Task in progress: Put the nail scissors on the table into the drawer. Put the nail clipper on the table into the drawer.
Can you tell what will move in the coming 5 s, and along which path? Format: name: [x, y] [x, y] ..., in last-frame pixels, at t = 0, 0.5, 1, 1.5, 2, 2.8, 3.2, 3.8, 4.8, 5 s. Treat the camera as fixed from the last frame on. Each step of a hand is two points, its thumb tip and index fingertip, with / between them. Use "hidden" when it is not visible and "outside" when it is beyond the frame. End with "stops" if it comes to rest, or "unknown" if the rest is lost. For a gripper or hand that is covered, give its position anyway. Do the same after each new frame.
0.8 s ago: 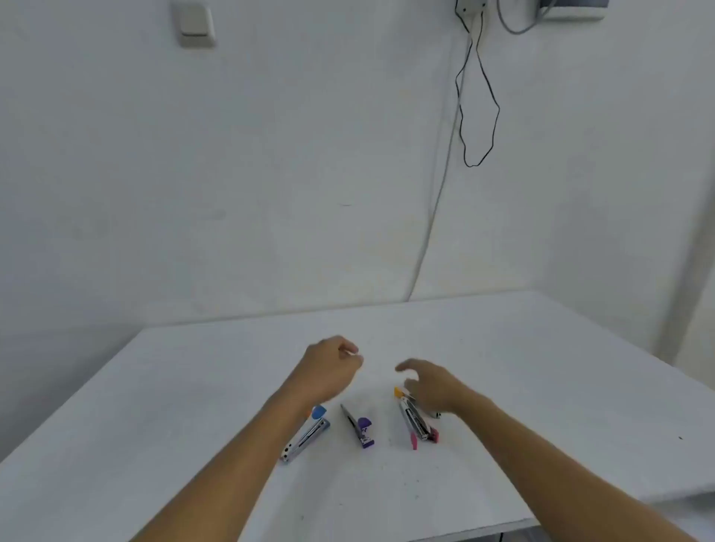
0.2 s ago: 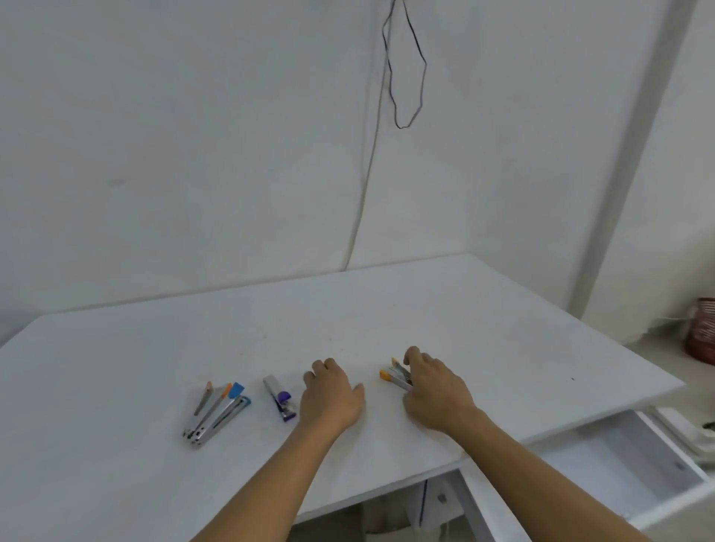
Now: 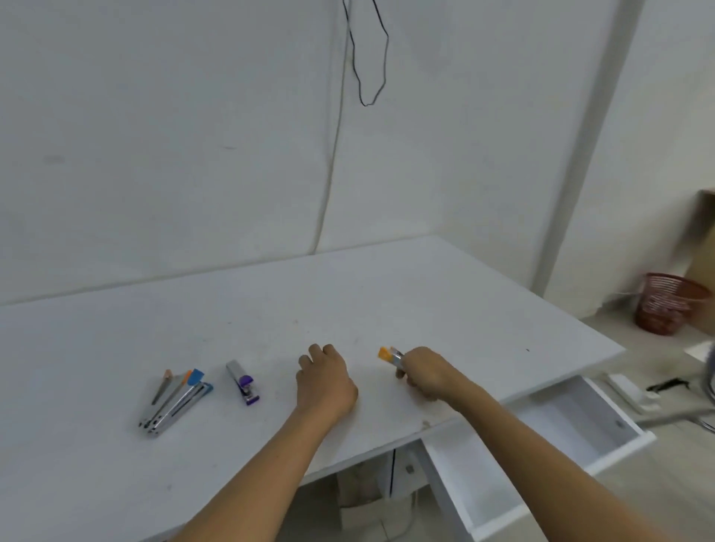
pink-tipped metal nail tool set: [406, 425] [484, 466] [486, 477] [488, 485] [474, 475] stops
yellow-tipped metal nail tool set: [393, 358] [523, 434] [500, 440] [504, 468] stops
blue-tipped metal nail tool set: [181, 403] [181, 403] [181, 403] [181, 403] [181, 403] [220, 400] [243, 394] [508, 458] [533, 449] [533, 449]
purple and silver nail clipper: [242, 382] [242, 382] [242, 382] [242, 382] [242, 382] [256, 387] [294, 390] [548, 442] [555, 444] [555, 444]
left hand: [338, 377]/[331, 358] [502, 475]/[493, 454] [493, 471]/[478, 432] [484, 478]/[482, 453] [333, 422]/[341, 403] [208, 414]/[210, 382] [241, 403]/[244, 414] [521, 492]/[508, 474] [526, 461]/[504, 419] [499, 446]/[495, 415]
right hand: [397, 370]/[399, 383] [535, 451]/[536, 463] [499, 444]/[525, 456] [512, 435]/[515, 444] [366, 417]/[363, 398] [273, 386]/[263, 374] [291, 393]/[310, 398] [553, 434]/[571, 449] [566, 416]/[539, 401] [515, 386]/[491, 381]

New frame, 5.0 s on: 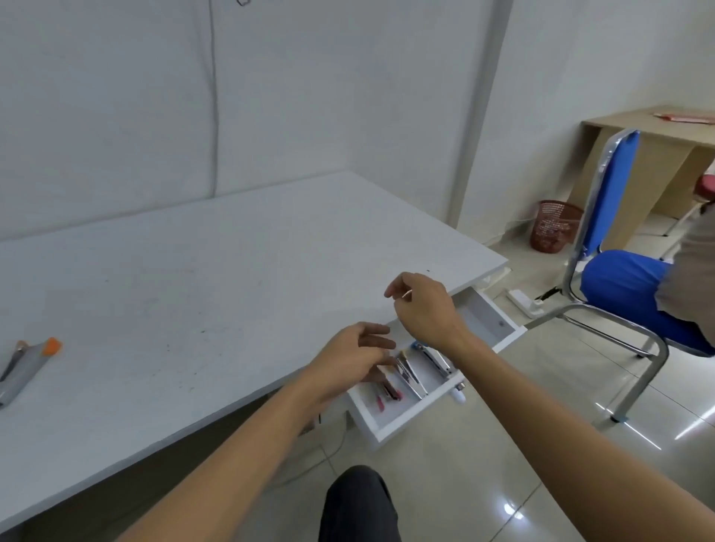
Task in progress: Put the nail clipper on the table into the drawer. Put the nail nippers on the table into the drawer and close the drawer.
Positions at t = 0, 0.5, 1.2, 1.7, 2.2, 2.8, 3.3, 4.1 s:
orange-tipped metal nail tool set: [27, 368] [27, 368] [45, 356] [260, 321] [445, 325] [462, 319] [469, 328] hidden
white desk drawer: [430, 363] [430, 363] [430, 363] [430, 363] [430, 363] [430, 363] [425, 360] [369, 362]
left hand: [391, 355]/[390, 329] [69, 360]/[73, 331] [2, 413]/outside [227, 355]/[236, 332] [393, 324]/[400, 306] [389, 308]/[402, 303] [381, 330]/[388, 304] [355, 310]/[361, 296]
right hand: [407, 301]/[386, 299] [169, 335]/[162, 330] [92, 366]/[64, 345] [261, 324]/[242, 327] [443, 334]/[451, 343] [487, 326]/[466, 309] [431, 404]/[452, 393] [375, 326]/[380, 319]

